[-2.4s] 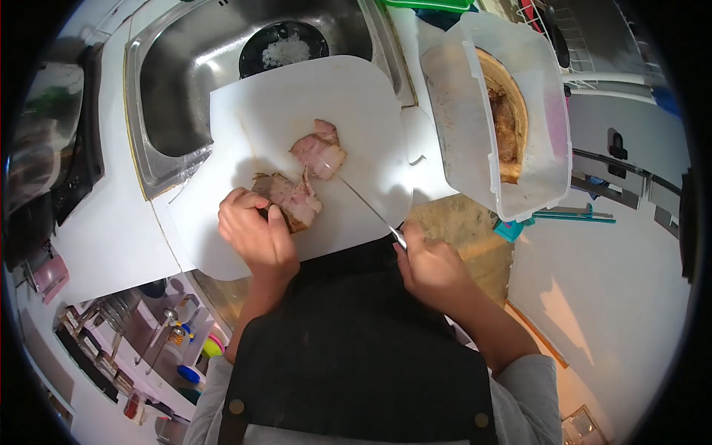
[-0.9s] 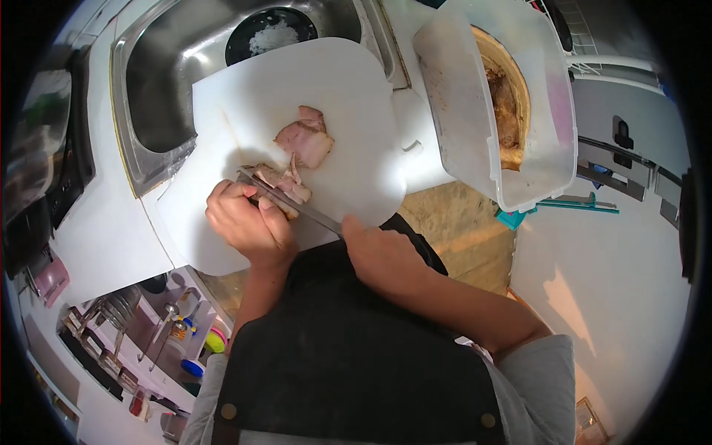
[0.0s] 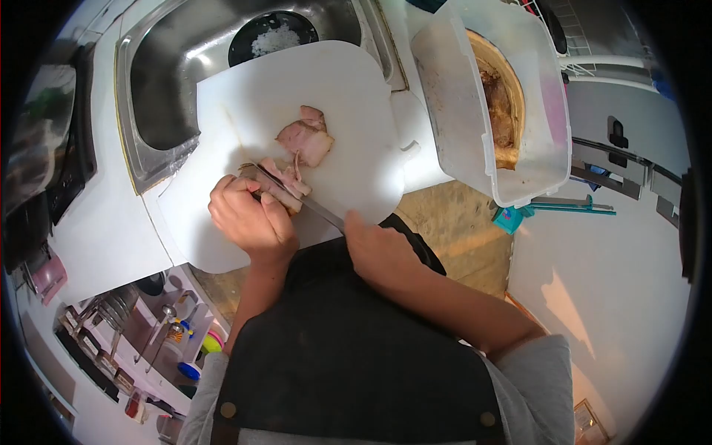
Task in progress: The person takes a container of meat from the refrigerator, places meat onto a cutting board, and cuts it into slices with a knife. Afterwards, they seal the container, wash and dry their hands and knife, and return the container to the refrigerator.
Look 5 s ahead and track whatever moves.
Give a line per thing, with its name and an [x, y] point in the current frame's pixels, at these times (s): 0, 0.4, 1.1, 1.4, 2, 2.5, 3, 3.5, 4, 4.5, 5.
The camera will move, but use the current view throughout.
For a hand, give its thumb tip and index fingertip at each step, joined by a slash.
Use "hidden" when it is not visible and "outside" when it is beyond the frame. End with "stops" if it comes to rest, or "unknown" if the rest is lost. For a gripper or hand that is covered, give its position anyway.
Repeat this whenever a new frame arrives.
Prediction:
steel kitchen knife: [325, 214] [314, 199] [387, 223] [423, 216] [423, 219] [416, 223] [430, 225] [424, 225] [424, 224] [414, 221] [413, 217]
squarish pork slice: [305, 141] [305, 141] [305, 141] [305, 141] [305, 141] [305, 141] [305, 141] [312, 144] [211, 86] [252, 113] [252, 115]
wide fatty pork slice: [294, 178] [294, 178] [294, 178] [342, 203] [238, 116] [266, 136] [252, 132] [252, 135] [253, 141] [253, 141] hidden
left hand: [264, 193]/[252, 181] [261, 192]/[250, 178] [289, 169]/[274, 151] [336, 180]/[313, 150] [239, 108]/[224, 94] [282, 91]/[251, 86] [255, 118]/[245, 97] [301, 131]/[305, 109] [220, 82]/[210, 51] [244, 122]/[233, 106] [309, 113]/[313, 96]
right hand: [352, 234]/[353, 224] [353, 226]/[354, 215] [409, 259]/[420, 246] [425, 249]/[434, 239] [422, 252]/[431, 246] [420, 254]/[430, 248] [429, 255]/[438, 250] [423, 256]/[434, 252] [422, 255]/[432, 250] [415, 252]/[427, 246] [414, 249]/[424, 240]

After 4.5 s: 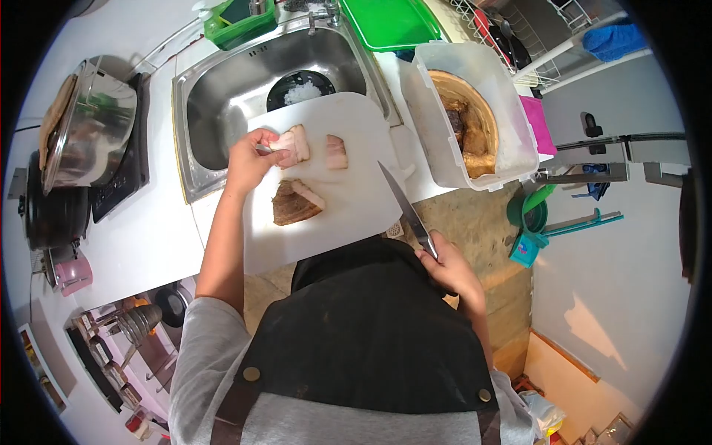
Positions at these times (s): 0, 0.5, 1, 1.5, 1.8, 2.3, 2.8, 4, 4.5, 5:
steel kitchen knife: [416, 225] [415, 220] [401, 210] [328, 221] [340, 242] [345, 244] [338, 238] [322, 227] [326, 215] [336, 231]
small narrow pork slice: [336, 151] [336, 155] [344, 125] stops
left hand: [284, 149]/[276, 138] [331, 144]/[334, 131] [296, 140]/[284, 119] [286, 211]/[270, 199] stops
right hand: [419, 249]/[430, 246] [417, 246]/[426, 240] [411, 238]/[416, 229] [353, 242]/[360, 236] [376, 264]/[382, 257] [379, 264]/[390, 256] [372, 253]/[379, 245] [352, 240]/[357, 236] [349, 230]/[357, 226] [359, 244]/[369, 237]

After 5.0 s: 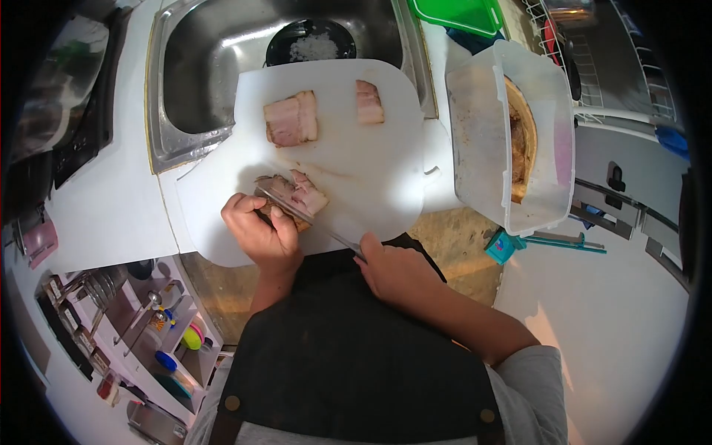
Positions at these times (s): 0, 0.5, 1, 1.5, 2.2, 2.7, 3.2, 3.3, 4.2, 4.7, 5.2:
steel kitchen knife: [336, 237] [330, 234] [331, 234] [315, 224] [327, 229] [318, 211] [319, 198] [331, 206] [447, 236] [432, 231] [432, 237]
browned pork chunk with a cut face: [281, 201] [283, 201] [286, 203] [287, 202] [283, 203] [288, 208] [336, 281] stops
ragged pork slice: [308, 194] [308, 194] [308, 194] [308, 194] [308, 194] [308, 194] [314, 193] [321, 181] [401, 177] [382, 150] [382, 150]
left hand: [274, 207]/[260, 196] [273, 206]/[261, 196] [272, 208]/[262, 197] [272, 209]/[261, 195] [272, 207]/[261, 196] [273, 204]/[261, 193] [314, 188]/[292, 176] [322, 192]/[297, 180] [393, 165]/[381, 172] [365, 131]/[351, 120] [366, 94]/[366, 77]
right hand: [363, 257]/[374, 249] [365, 256]/[371, 247] [355, 254]/[365, 246] [351, 246]/[358, 241] [350, 244]/[356, 240] [350, 243]/[356, 235] [362, 244]/[367, 237] [371, 254]/[379, 246] [463, 285]/[471, 284] [455, 279]/[464, 275] [454, 285]/[463, 282]

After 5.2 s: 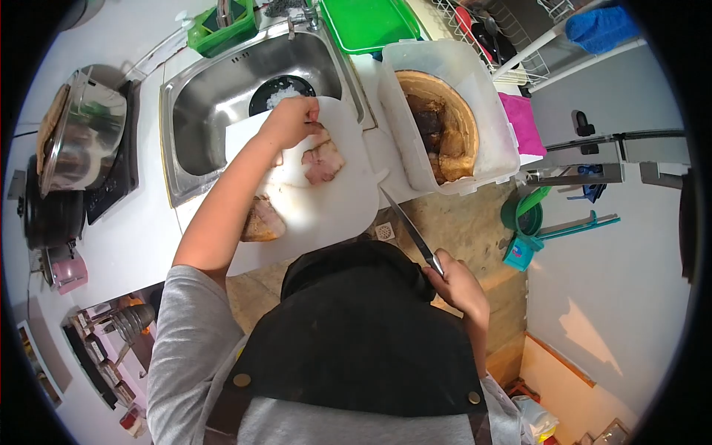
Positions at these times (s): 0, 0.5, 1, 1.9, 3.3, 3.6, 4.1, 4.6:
steel kitchen knife: [421, 243] [410, 241] [314, 160] [268, 201] stops
browned pork chunk with a cut face: [263, 221] [263, 221] [245, 233] [457, 110] [432, 129] [432, 129] hidden hidden
small narrow pork slice: [315, 125] [317, 164] stops
green plastic lid: [370, 21] [370, 21] [370, 21] [370, 21] [370, 21] [370, 21] outside [461, 51]
left hand: [313, 124]/[308, 111] [305, 163]/[300, 143] [265, 235]/[247, 211] [437, 119]/[462, 94] [198, 238]/[196, 230] [192, 226]/[190, 219] [192, 250]/[188, 244] [318, 120]/[324, 97]
right hand: [427, 268]/[438, 265] [417, 265]/[429, 260] [320, 203]/[329, 173] [405, 238]/[403, 226] [332, 209]/[345, 207] [302, 102]/[306, 96] outside [548, 83]/[542, 87]

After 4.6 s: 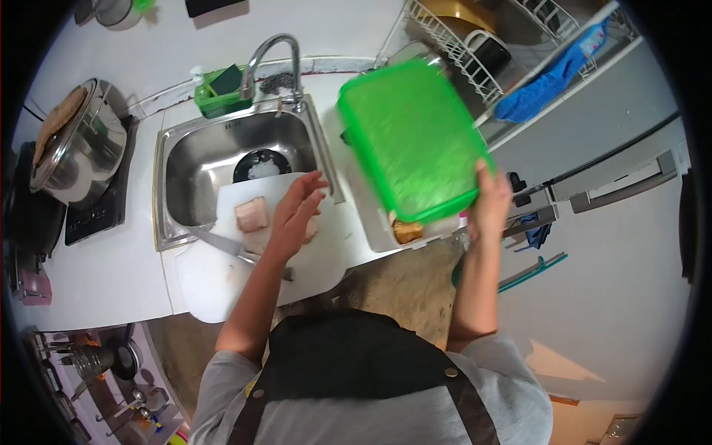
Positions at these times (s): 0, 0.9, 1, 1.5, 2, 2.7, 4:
green plastic lid: [415, 140] [401, 189] [400, 189] [409, 189] [409, 189] [439, 259] [414, 182]
translucent plastic container: [398, 206] [398, 206] [398, 206] [398, 206] [401, 202] [423, 267] [407, 198]
left hand: [313, 190]/[315, 173] [373, 160]/[339, 139] [367, 155]/[339, 129] [411, 140]/[379, 135] [362, 177]/[354, 162] [383, 256]/[392, 245] [368, 176]/[354, 190]
right hand: [476, 157]/[473, 160] [445, 188]/[440, 177] [444, 189]/[441, 176] [422, 249]/[434, 203] [454, 176]/[434, 164] [476, 260]/[461, 250] [443, 170]/[432, 168]

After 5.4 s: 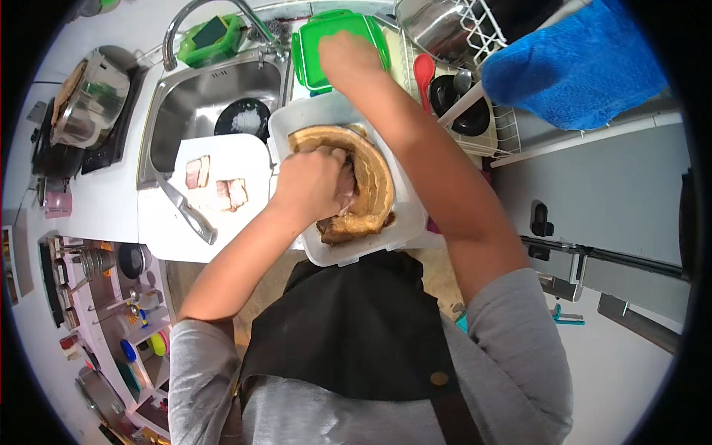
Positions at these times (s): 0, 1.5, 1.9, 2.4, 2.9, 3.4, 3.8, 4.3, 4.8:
browned pork chunk with a cut face: [345, 184] hidden hidden hidden [351, 154] stops
translucent plastic container: [348, 180] [345, 172] [353, 167] [353, 149] [350, 143] stops
large curved roast pork belly: [367, 178] [354, 160] [350, 189] [358, 167] [374, 147] stops
small dark roast meat piece: hidden hidden hidden hidden hidden hidden hidden [345, 207] [356, 145]
left hand: [338, 195]/[337, 162] [342, 213]/[369, 222] [341, 190]/[376, 197] [350, 157]/[380, 160] [348, 176]/[343, 150] [336, 210]/[339, 179] [351, 210]/[341, 171] [359, 210]/[344, 187] [327, 160]/[354, 146]
right hand: [334, 65]/[332, 62] [417, 217]/[415, 191] [419, 215]/[419, 191] [362, 191]/[421, 120] [382, 176]/[404, 155] [386, 174]/[404, 159] [386, 174]/[400, 160] stops

